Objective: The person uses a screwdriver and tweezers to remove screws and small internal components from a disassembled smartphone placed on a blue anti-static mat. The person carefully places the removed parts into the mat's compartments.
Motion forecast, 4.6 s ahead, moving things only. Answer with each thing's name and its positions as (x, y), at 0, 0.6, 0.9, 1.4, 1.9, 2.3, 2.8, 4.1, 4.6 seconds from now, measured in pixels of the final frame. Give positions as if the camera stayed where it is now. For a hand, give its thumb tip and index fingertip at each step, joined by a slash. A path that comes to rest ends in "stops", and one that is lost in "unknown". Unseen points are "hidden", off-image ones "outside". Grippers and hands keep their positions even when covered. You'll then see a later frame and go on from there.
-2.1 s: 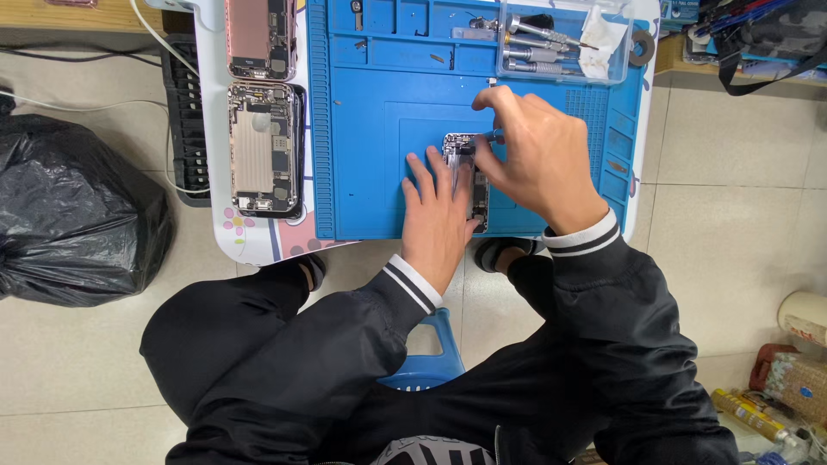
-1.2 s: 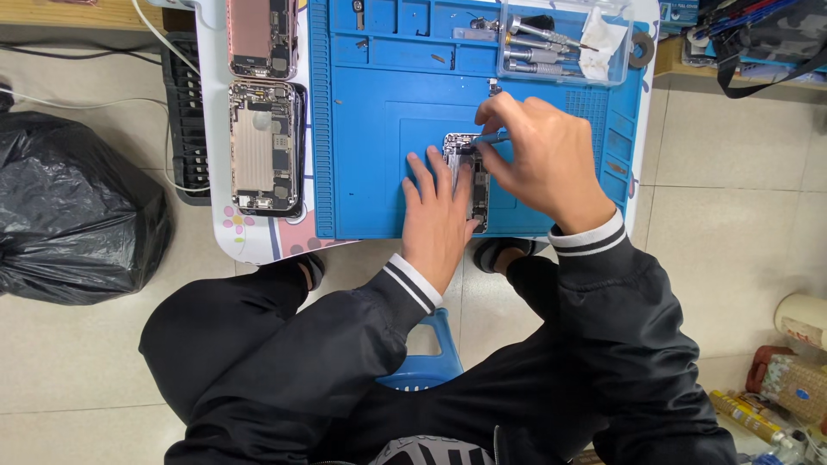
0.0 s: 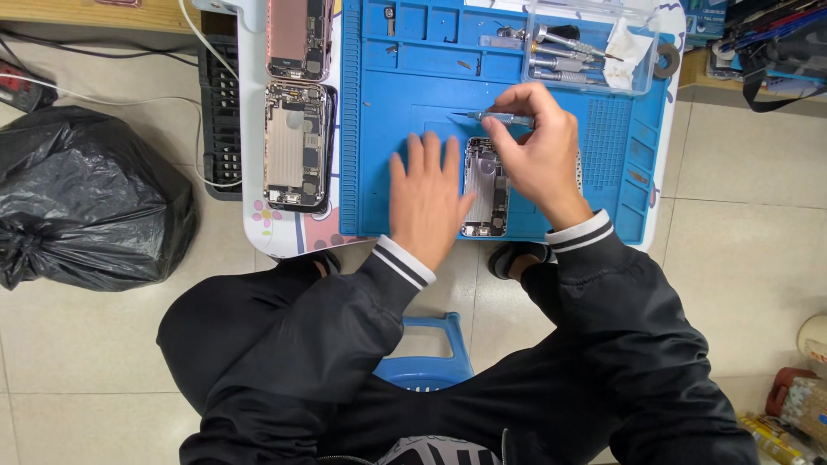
blue precision screwdriver: (501, 118) (493, 114) (493, 114) (497, 114) (505, 109) (542, 100) (544, 99) (531, 101) (531, 101)
left hand: (474, 194)/(450, 136) (461, 169)/(433, 116) (462, 164)/(438, 108) (462, 162)/(440, 108) (463, 163)/(439, 108) (462, 163)/(443, 107) (455, 164)/(436, 100) stops
right hand: (488, 118)/(500, 107) (480, 115)/(487, 111) (481, 112)/(489, 112) (480, 112)/(489, 107) (490, 107)/(498, 101) (532, 93)/(543, 89) (533, 93)/(543, 88) (519, 97)/(529, 90) (519, 97)/(529, 90)

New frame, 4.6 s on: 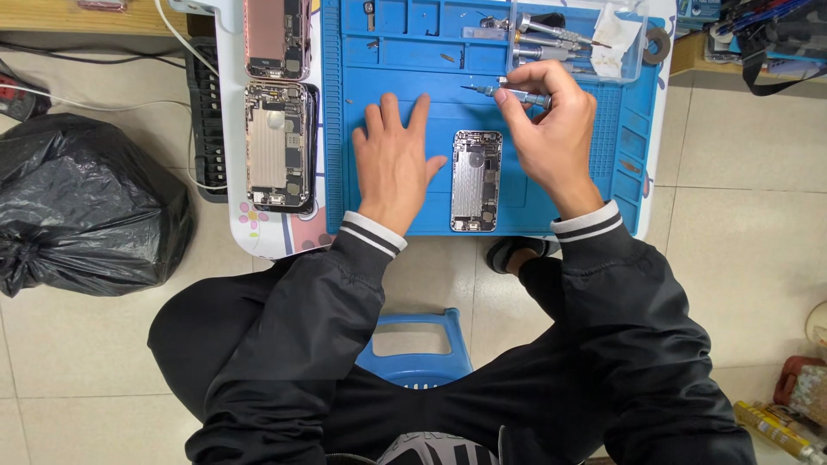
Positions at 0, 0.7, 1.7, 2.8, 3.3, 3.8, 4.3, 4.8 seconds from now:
blue precision screwdriver: (512, 94) (513, 96) (511, 95) (507, 97) (513, 96) (457, 166) (451, 160) (485, 154)
left hand: (442, 159)/(420, 99) (441, 160)/(422, 107) (445, 160)/(418, 108) (445, 162)/(419, 107) (447, 168)/(424, 112) (556, 278)/(522, 274) (560, 268)/(519, 275) (581, 267)/(526, 274)
right hand: (499, 90)/(509, 83) (500, 90)/(509, 82) (498, 90)/(506, 83) (494, 93)/(502, 85) (502, 80)/(512, 78) (475, 155)/(445, 153) (479, 154)/(449, 146) (519, 150)/(491, 145)

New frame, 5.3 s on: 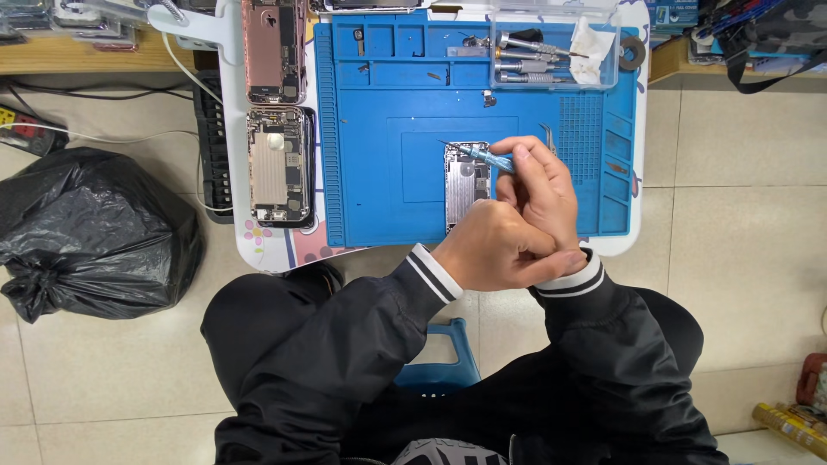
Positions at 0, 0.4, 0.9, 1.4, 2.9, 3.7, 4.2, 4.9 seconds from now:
blue precision screwdriver: (486, 156) (489, 153) (477, 161) (475, 160) (490, 143) (479, 142) (481, 140) hidden
left hand: (573, 251)/(525, 264) (575, 255)/(526, 267) (566, 251)/(518, 263) (566, 252)/(517, 265) (497, 232)/(475, 189) (490, 236)/(478, 187) (491, 237)/(478, 185) (490, 231)/(476, 171)
right hand: (521, 148)/(495, 146) (521, 146)/(495, 142) (517, 151)/(490, 149) (509, 150)/(482, 148) (480, 131)/(481, 138) (468, 137)/(470, 141) (469, 133)/(471, 138) (460, 126)/(459, 119)

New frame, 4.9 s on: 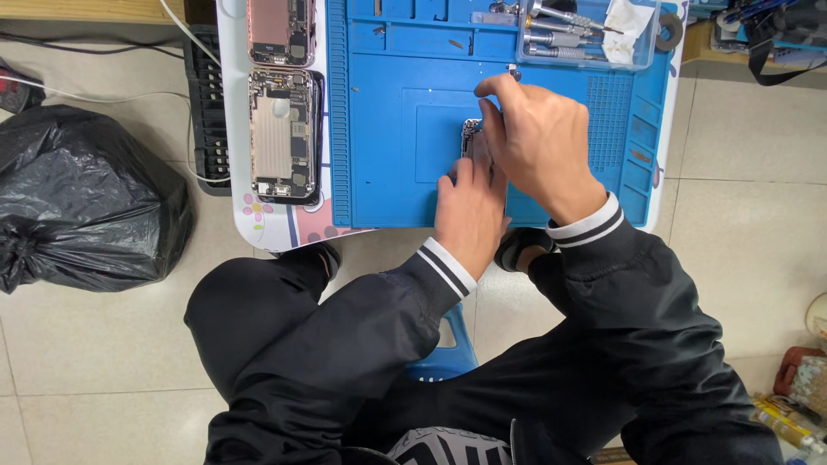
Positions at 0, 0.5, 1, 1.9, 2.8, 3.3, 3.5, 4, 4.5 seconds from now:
blue precision screwdriver: hidden hidden (500, 121) (503, 118) (505, 99) (469, 93) stops
left hand: (504, 216)/(495, 150) (504, 217)/(490, 163) (503, 215)/(497, 152) (505, 216)/(496, 152) (503, 214)/(492, 169) (466, 174)/(458, 170) (456, 161)/(432, 146) (453, 160)/(413, 99) (461, 158)/(416, 100)
right hand: (486, 99)/(486, 92) (489, 109)/(480, 95) (480, 102)/(493, 97) (487, 118)/(493, 92) (492, 99)/(504, 78) (464, 97)/(471, 83) (460, 97)/(467, 94) (456, 98)/(462, 95) (455, 99)/(459, 92)

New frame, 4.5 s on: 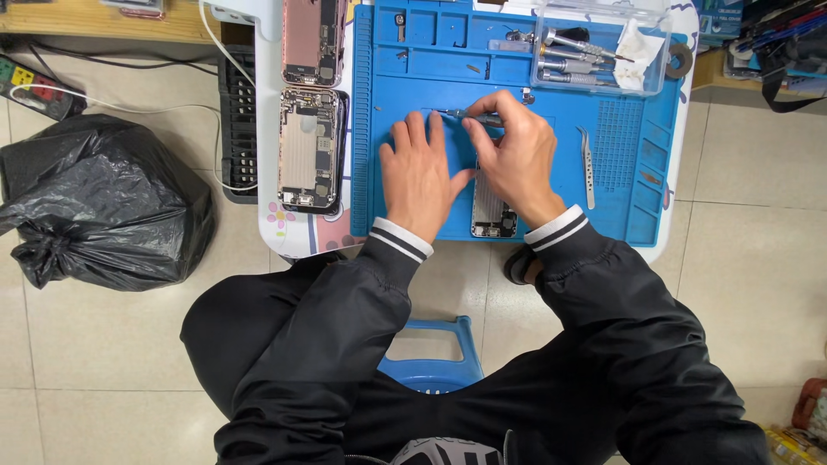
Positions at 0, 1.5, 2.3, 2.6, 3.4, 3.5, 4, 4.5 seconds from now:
blue precision screwdriver: (478, 118) (485, 118) (509, 112) (513, 111) (520, 116) (521, 115) (536, 106) (629, 59)
left hand: (473, 175)/(431, 120) (454, 161)/(429, 119) (457, 166)/(429, 121) (457, 162)/(428, 119) (458, 165)/(427, 121) (458, 165)/(427, 120) (465, 170)/(429, 129) (501, 213)/(481, 169)
right hand: (469, 119)/(472, 114) (476, 121)/(477, 115) (497, 114)/(503, 108) (499, 113)/(505, 107) (508, 113)/(514, 111) (507, 114)/(513, 112) (531, 95)/(519, 95) (610, 75)/(625, 64)

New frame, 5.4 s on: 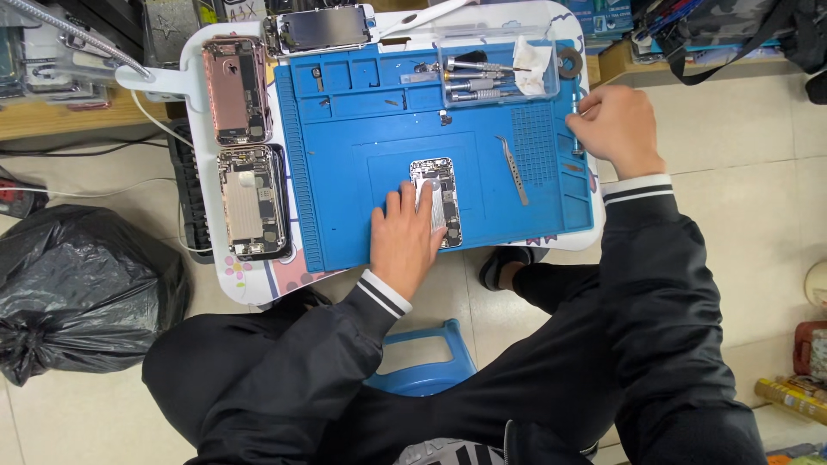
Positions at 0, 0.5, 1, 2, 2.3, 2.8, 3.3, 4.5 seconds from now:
curved metal tweezers: (513, 171) (513, 171) (513, 171) (439, 173) (441, 173) (440, 174) (413, 145) (382, 135)
small metal bracket: hidden hidden hidden (421, 174) (421, 174) (419, 175) (388, 149) (364, 142)
left hand: (443, 228)/(426, 180) (437, 241)/(424, 185) (437, 242)/(418, 192) (438, 235)/(415, 186) (438, 235)/(415, 186) (439, 234)/(415, 187) (440, 234)/(415, 187) (440, 231)/(410, 201)
right hand: (567, 116)/(579, 112) (567, 110)/(577, 107) (527, 150)/(531, 141) (448, 177)/(443, 172) (444, 175)/(441, 173) (447, 175)/(443, 174) (418, 147)/(412, 145) (387, 132)/(383, 129)

